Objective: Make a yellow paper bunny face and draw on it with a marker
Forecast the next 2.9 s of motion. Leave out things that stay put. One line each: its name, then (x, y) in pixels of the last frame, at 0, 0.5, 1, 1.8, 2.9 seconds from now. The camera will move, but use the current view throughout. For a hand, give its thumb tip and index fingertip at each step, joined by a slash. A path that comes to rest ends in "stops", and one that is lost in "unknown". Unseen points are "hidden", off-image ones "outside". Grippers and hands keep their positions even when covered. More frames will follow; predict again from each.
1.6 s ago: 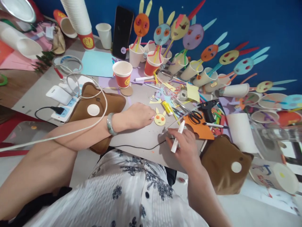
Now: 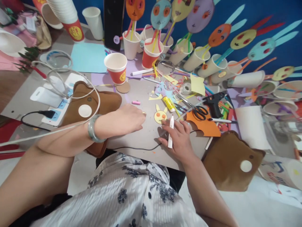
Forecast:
white marker: (171, 132) (187, 112) (185, 97) (179, 129) (168, 131)
left hand: (141, 124)/(137, 122) (140, 125)/(139, 121) (143, 131)/(143, 123) (145, 134)/(148, 126) (143, 117)/(141, 118)
right hand: (158, 136)/(160, 127) (171, 116)/(175, 110) (172, 102)/(174, 97) (172, 131)/(167, 128) (159, 131)/(157, 131)

